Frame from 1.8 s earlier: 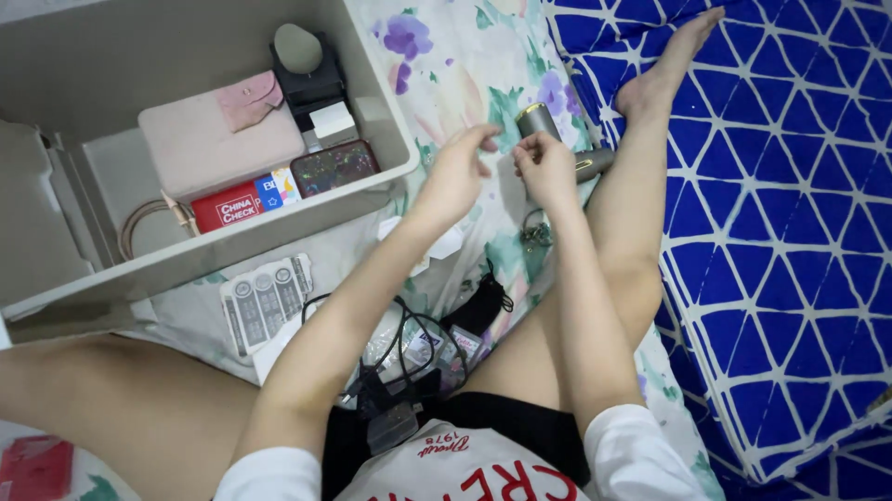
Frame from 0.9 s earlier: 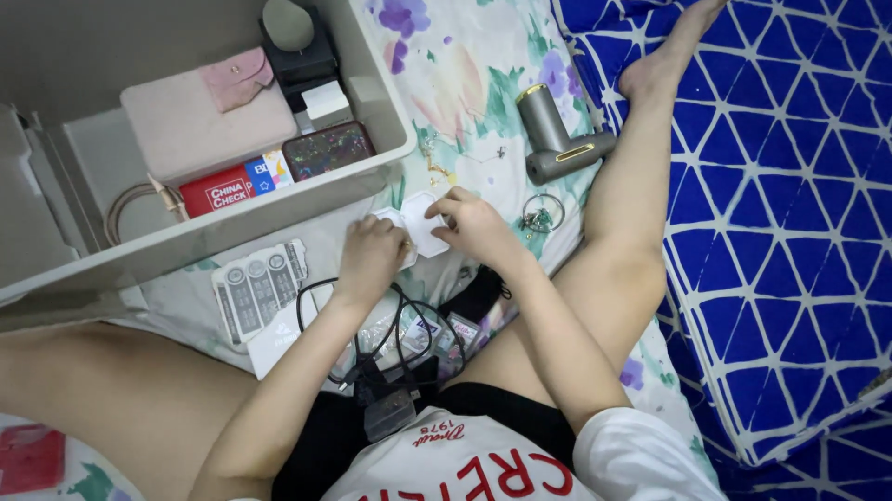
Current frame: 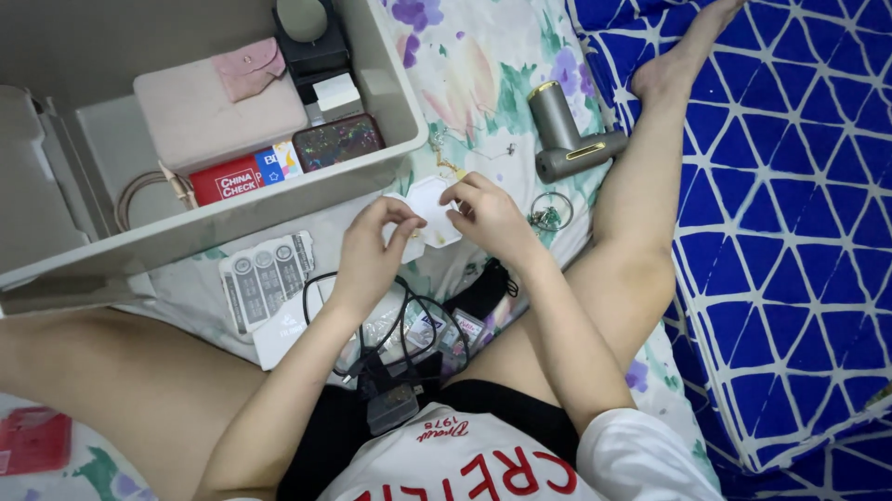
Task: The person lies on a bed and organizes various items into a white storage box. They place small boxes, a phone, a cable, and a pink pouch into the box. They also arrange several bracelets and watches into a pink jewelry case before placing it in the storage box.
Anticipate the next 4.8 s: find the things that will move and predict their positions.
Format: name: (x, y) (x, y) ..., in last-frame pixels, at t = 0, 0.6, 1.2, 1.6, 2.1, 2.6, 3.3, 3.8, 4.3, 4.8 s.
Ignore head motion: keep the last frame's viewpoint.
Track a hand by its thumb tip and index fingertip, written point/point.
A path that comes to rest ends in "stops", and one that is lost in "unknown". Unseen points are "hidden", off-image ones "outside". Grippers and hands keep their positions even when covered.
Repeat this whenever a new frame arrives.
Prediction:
white octagonal hinged case: (425, 217) (415, 218) (391, 246) stops
white sliding jewelry box: (283, 331) (283, 331) (283, 331) (283, 331) (283, 331) (283, 331) (283, 331) (283, 331) (283, 331) (302, 334)
small clear plastic bag with card: hidden hidden hidden hidden hidden (389, 343) (373, 339) (400, 228) (444, 236) (472, 253)
black looped cable: (406, 323) (406, 323) (406, 323) (406, 323) (406, 323) (406, 323) (406, 323) (406, 323) (406, 323) (349, 342)
small gold earrings: (420, 230) (418, 236) (418, 236) (406, 223) (424, 223) (446, 225) (440, 226) hidden hidden hidden
left hand: (416, 222)/(411, 218) (399, 235)/(395, 231) (403, 216)/(405, 214) (399, 227)/(398, 216) (421, 230)/(418, 206) (399, 329)/(403, 317) (379, 324)/(368, 326) (389, 215)/(389, 201) (343, 249)/(339, 238) (329, 354)/(316, 293)
right hand: (452, 217)/(445, 203) (440, 222)/(436, 209) (437, 239)/(426, 219) (416, 247)/(417, 238) (428, 199)/(413, 209) (438, 236)/(432, 226) (435, 239)/(427, 229) (444, 213)/(437, 209) (468, 219)/(476, 221) (341, 301)/(356, 297)

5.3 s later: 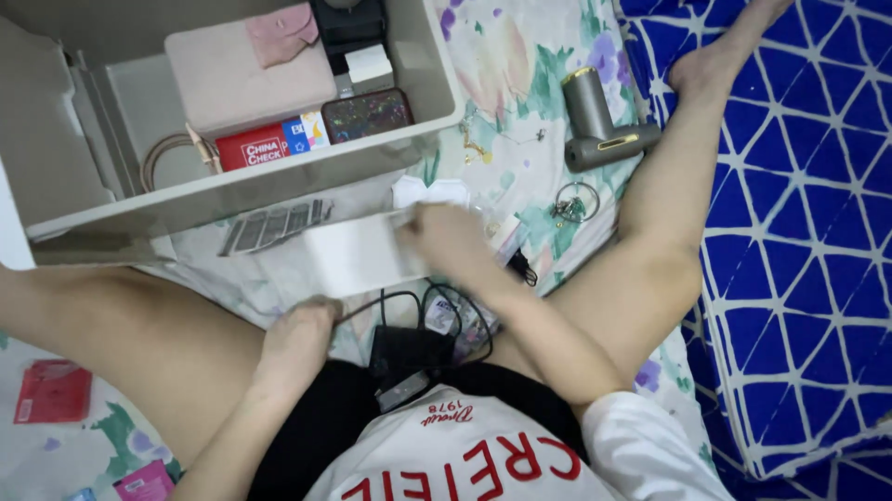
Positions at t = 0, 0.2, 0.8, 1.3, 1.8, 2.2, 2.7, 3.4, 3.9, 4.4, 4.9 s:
white octagonal hinged case: (429, 192) (429, 192) (355, 245) (294, 263) stops
white sliding jewelry box: (365, 253) (474, 206) (458, 190) (406, 206) (397, 217) (394, 217) (406, 215) (387, 209) stops
small dark ring: hidden hidden hidden hidden hidden hidden hidden (506, 157) (446, 223) stops
thin silver necklace: (531, 138) (531, 138) (531, 138) (531, 138) (531, 138) (531, 138) (531, 138) (531, 138) (531, 138) (521, 126) (508, 111)
left hand: (327, 322)/(333, 322) (369, 282)/(369, 275) (364, 284)/(333, 192) (404, 248)/(390, 175) (388, 258)/(370, 189) (389, 261)/(372, 186) (396, 259)/(378, 190) (486, 165)/(487, 154) (420, 218)/(420, 205) (438, 214)/(437, 204) (464, 162)/(462, 127)
right hand: (398, 231)/(416, 231) (506, 188)/(522, 191) (486, 182)/(498, 186) (442, 202)/(453, 204) (445, 202)/(460, 202) (422, 228)/(416, 210) (510, 139)/(507, 136) (516, 158)/(506, 155) (445, 223)/(451, 218) (470, 131)/(470, 105) (527, 88)/(516, 86)

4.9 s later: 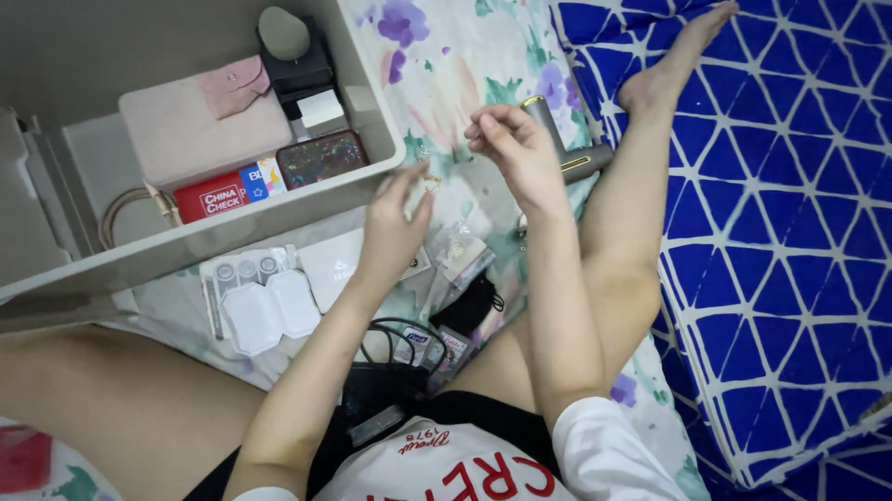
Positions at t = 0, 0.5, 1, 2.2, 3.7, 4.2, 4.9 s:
thin silver necklace: (471, 142) (540, 131) (495, 189) (428, 243) (412, 221) hidden hidden
gold chain necklace with pendant: (431, 178) (431, 178) (431, 178) (431, 178) (431, 178) (433, 175) (489, 180)
left hand: (430, 195)/(426, 161) (441, 210)/(461, 223) (439, 230)/(472, 230) (424, 242)/(428, 260) (405, 223)/(406, 217) (418, 236)/(420, 228) (478, 205)/(483, 191)
right hand: (487, 120)/(477, 118) (585, 102)/(572, 96) (529, 124)/(525, 119) (443, 252)/(433, 239) (413, 224)/(413, 212) (443, 180)/(446, 171) (501, 163)/(500, 154)

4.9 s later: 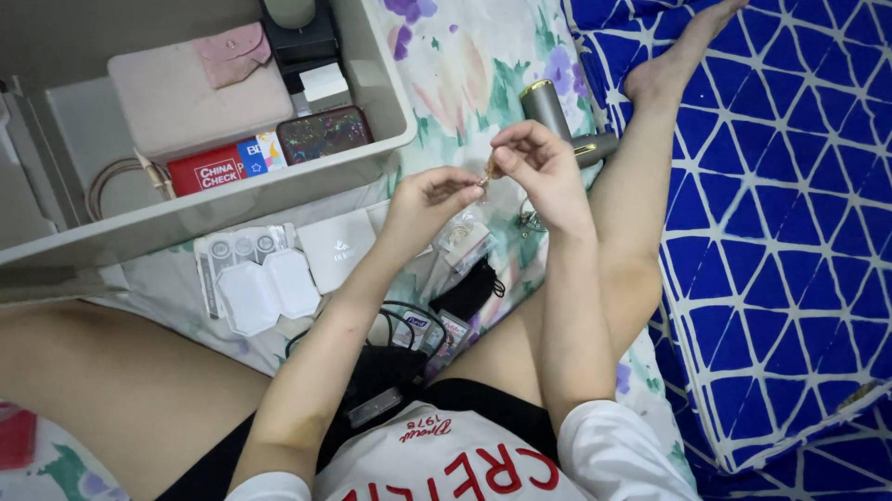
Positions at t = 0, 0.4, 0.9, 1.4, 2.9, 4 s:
gold chain necklace with pendant: (489, 170) (487, 168) (463, 171) (468, 179) (466, 233) (493, 180)
left hand: (474, 195)/(479, 181) (447, 165)/(454, 172) (432, 149)/(439, 164) (478, 191)/(466, 157) (414, 168)/(470, 128) (487, 190)/(483, 176)
right hand: (499, 152)/(498, 143) (518, 166)/(515, 152) (477, 182)/(481, 172) (491, 162)/(489, 164) (491, 183)/(492, 169) (496, 176)/(493, 168)

